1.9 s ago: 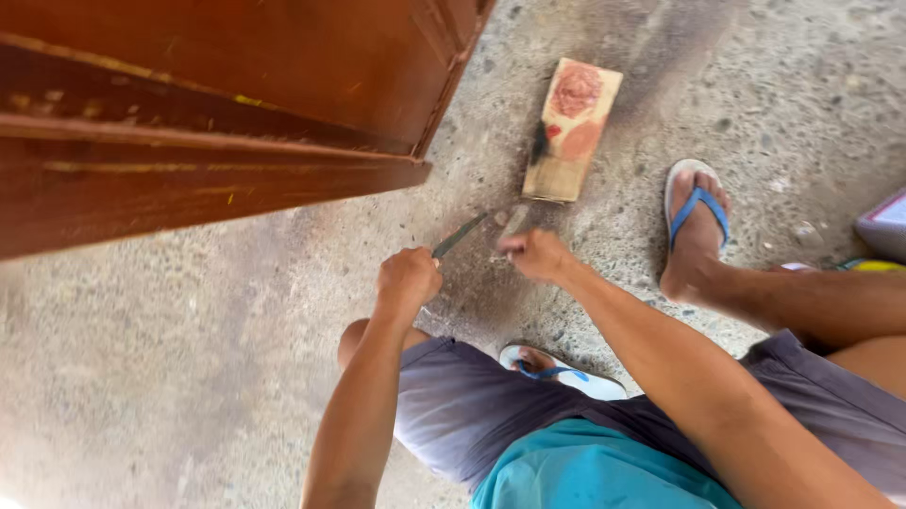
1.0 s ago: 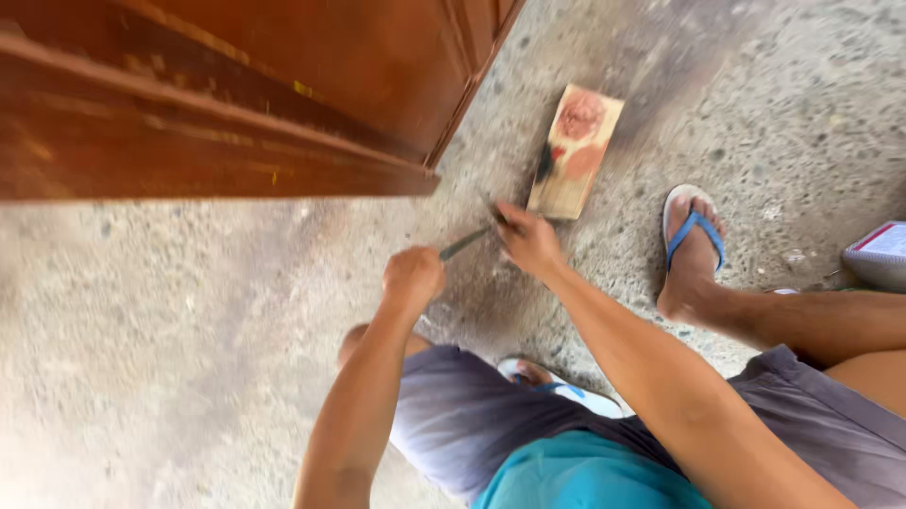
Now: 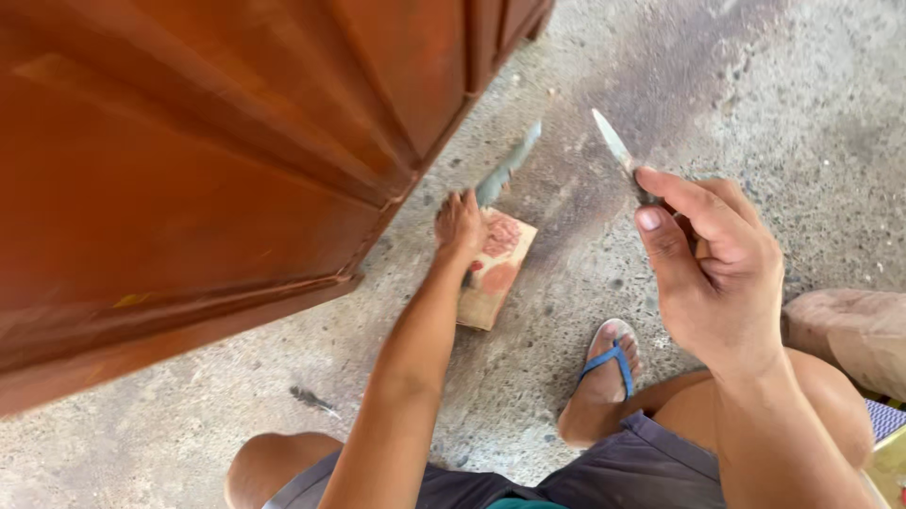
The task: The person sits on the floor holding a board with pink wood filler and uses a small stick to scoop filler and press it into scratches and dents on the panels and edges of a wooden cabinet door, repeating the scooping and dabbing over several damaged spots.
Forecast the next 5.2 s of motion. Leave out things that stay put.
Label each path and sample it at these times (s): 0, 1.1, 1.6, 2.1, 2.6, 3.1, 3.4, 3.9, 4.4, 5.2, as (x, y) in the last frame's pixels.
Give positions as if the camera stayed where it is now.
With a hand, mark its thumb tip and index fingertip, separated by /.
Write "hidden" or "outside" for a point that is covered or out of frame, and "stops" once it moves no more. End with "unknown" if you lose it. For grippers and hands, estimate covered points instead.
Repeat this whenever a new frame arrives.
wooden board with pink filler: (494, 269) (494, 269) (489, 260) (493, 280) (544, 195) (535, 184) (539, 185) (552, 173) (531, 168) (564, 169)
small palette knife: (633, 170) (592, 52) (547, 193) (534, 217) (680, 109) (610, 97) (620, 103) (644, 119) (643, 159) (637, 87)
long dark metal blade: (504, 170) (460, 160) stops
right hand: (650, 207)/(653, 176) (598, 62)/(591, 56) (528, 185)/(527, 183) (519, 211)/(515, 204) (695, 117)/(680, 95) (655, 130)/(623, 99) (664, 131)/(631, 101) (671, 130)/(641, 101) (674, 178)/(643, 162) (674, 112)/(645, 81)

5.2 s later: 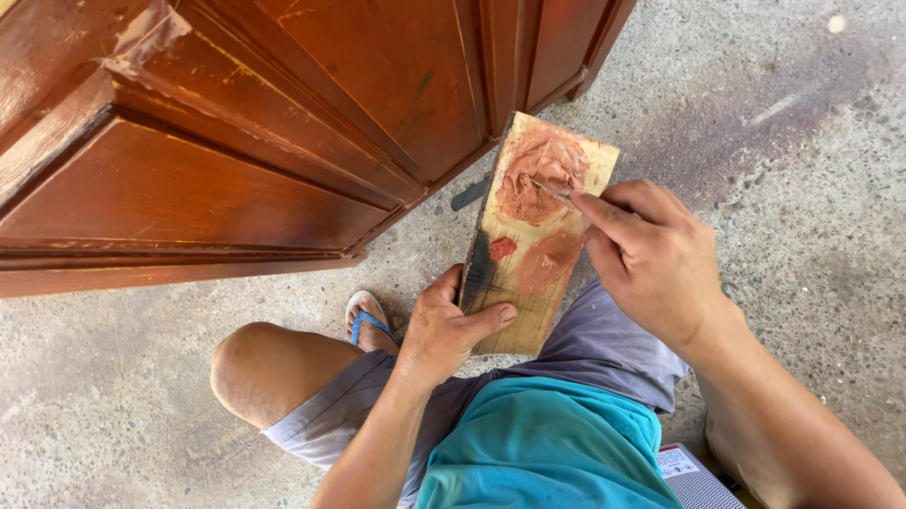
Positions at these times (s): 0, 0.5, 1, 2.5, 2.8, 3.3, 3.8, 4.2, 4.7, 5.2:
wooden board with pink filler: (535, 233) (523, 221) (521, 218) (512, 222) (509, 221) (508, 219) (503, 215) stops
small palette knife: (572, 202) (589, 251) (594, 227) (587, 230) (574, 231) (579, 223) (579, 221) (550, 251) (562, 240) (558, 229)
left hand: (512, 309)/(500, 277) (507, 291)/(497, 258) (508, 283)/(496, 252) (500, 287)/(488, 257) (498, 286)/(486, 259) (498, 283)/(486, 256) (493, 282)/(481, 253) stops
right hand: (595, 228)/(577, 201) (609, 269)/(592, 246) (613, 264)/(587, 236) (598, 260)/(578, 240) (587, 260)/(567, 242) (598, 262)/(570, 236) (590, 252)/(565, 233) (574, 256)/(557, 234) (583, 257)/(557, 241) (578, 246)/(566, 229)

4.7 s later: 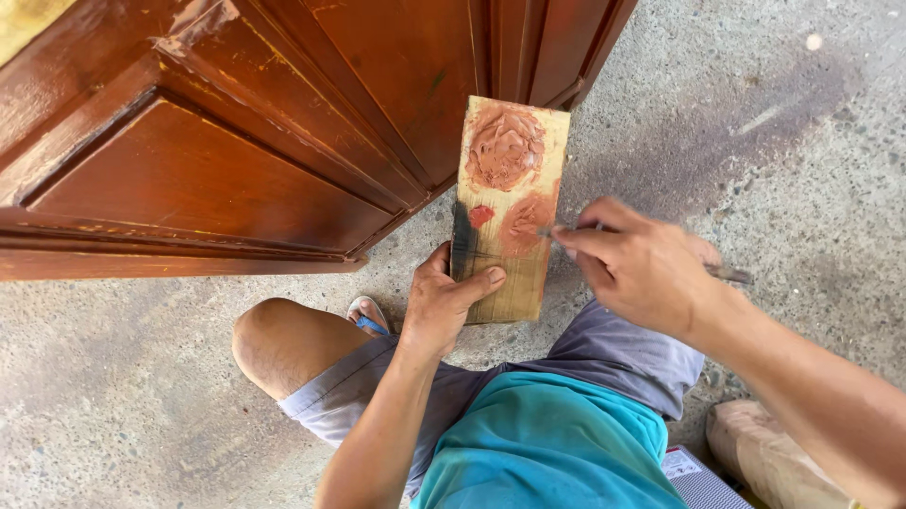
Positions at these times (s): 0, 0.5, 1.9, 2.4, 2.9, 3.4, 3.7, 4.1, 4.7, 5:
wooden board with pink filler: (508, 209) (504, 209) (510, 213) (505, 213) (508, 214) (503, 214) (509, 219) (506, 219) (503, 221) (493, 220)
small palette knife: (566, 235) (562, 225) (574, 234) (559, 242) (572, 235) (556, 238) (561, 229) (562, 226) (549, 237) (539, 243)
right hand: (587, 250)/(562, 235) (581, 241)/(569, 224) (590, 256)/(563, 236) (570, 260)/(558, 238) (587, 255)/(561, 234) (571, 259)/(556, 238) (584, 247)/(568, 230) (575, 255)/(556, 240) (574, 257)/(548, 238) (563, 260)/(542, 240)

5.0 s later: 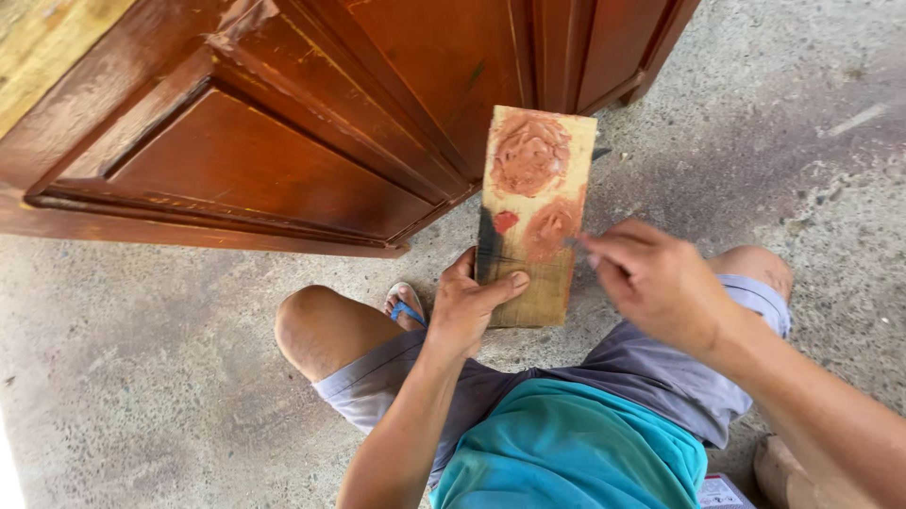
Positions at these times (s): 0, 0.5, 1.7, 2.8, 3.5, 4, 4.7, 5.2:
wooden board with pink filler: (534, 216) (523, 231) (495, 245) (434, 346) (423, 342) (407, 340) (405, 340) (383, 345)
small palette knife: (579, 243) (585, 239) (563, 273) (382, 77) (338, 47) (338, 27) (327, 28) (384, 78)
left hand: (520, 277)/(513, 253) (513, 290)/(504, 261) (486, 315)/(475, 281) (429, 398)/(419, 365) (421, 390)/(412, 360) (411, 389)/(398, 354) (410, 389)/(398, 355) (392, 397)/(379, 364)
right hand: (603, 262)/(582, 240) (603, 267)/(572, 239) (591, 293)/(570, 271) (398, 100)/(385, 74) (383, 95)/(367, 72) (368, 66)/(348, 39) (366, 65)/(340, 33) (403, 106)/(394, 81)

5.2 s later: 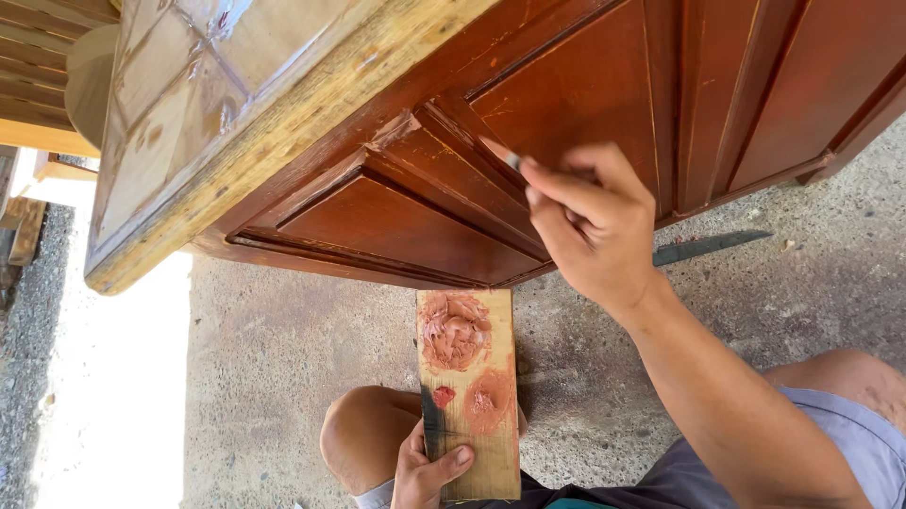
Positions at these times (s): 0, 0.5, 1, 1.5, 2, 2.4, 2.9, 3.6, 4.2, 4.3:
wooden board with pink filler: (469, 393) (456, 389) (446, 360) (456, 342) (452, 350) (451, 397) (454, 402) (467, 401) stops
small palette knife: (515, 163) (522, 179) (536, 190) (523, 362) (518, 382) (556, 211) (532, 199) (540, 204) (511, 175) (528, 189)
left hand: (467, 450)/(462, 409) (458, 451)/(452, 405) (463, 427)/(449, 388) (475, 417)/(464, 395) (470, 421)/(458, 392) (463, 454)/(453, 424) (466, 459)/(452, 427) (478, 459)/(466, 425) stops
right hand: (529, 188)/(525, 167) (529, 196)/(522, 175) (542, 214)/(533, 192) (557, 386)/(526, 368) (553, 385)/(524, 364) (570, 235)/(563, 215) (549, 222)/(543, 209) (541, 219)/(534, 208) (534, 212)/(528, 200) (534, 205)/(526, 192)

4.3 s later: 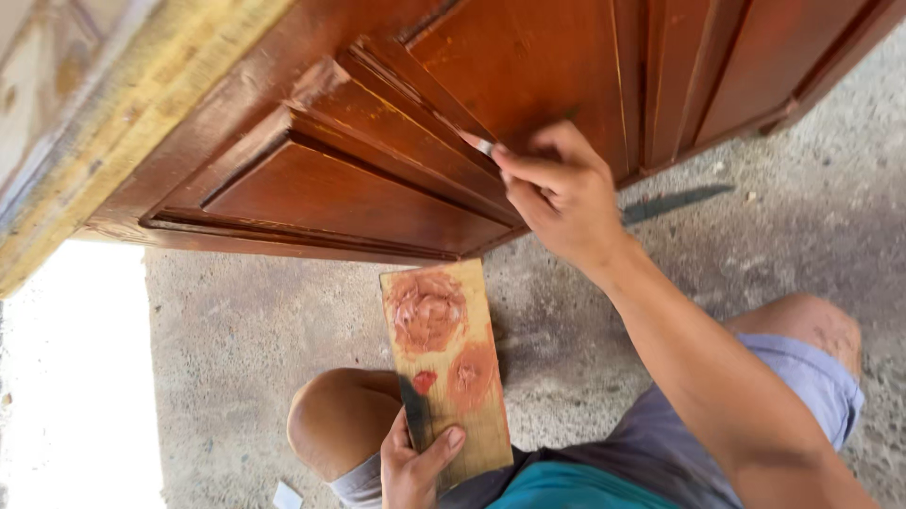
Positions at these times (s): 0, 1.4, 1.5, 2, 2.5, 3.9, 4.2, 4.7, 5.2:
wooden board with pink filler: (446, 370) (441, 367) (444, 368) (440, 364) (430, 322) (417, 370) (428, 369) (444, 373) (461, 380)
small palette knife: (490, 148) (495, 162) (521, 181) (503, 168) (502, 348) (540, 196) (541, 197) (514, 181) (529, 184)
left hand: (456, 429)/(442, 394) (455, 430)/(442, 392) (456, 426)/(442, 388) (453, 423)/(439, 391) (451, 400)/(437, 380) (436, 430)/(424, 405) (444, 430)/(433, 405) (453, 428)/(442, 398) (463, 430)/(455, 398)
right hand: (496, 165)/(487, 152) (502, 179)/(495, 163) (520, 191)/(512, 175) (511, 188)/(504, 174) (538, 372)/(511, 351) (543, 210)/(536, 198) (540, 212)/(534, 199) (533, 206)/(527, 193) (526, 204)/(519, 192)

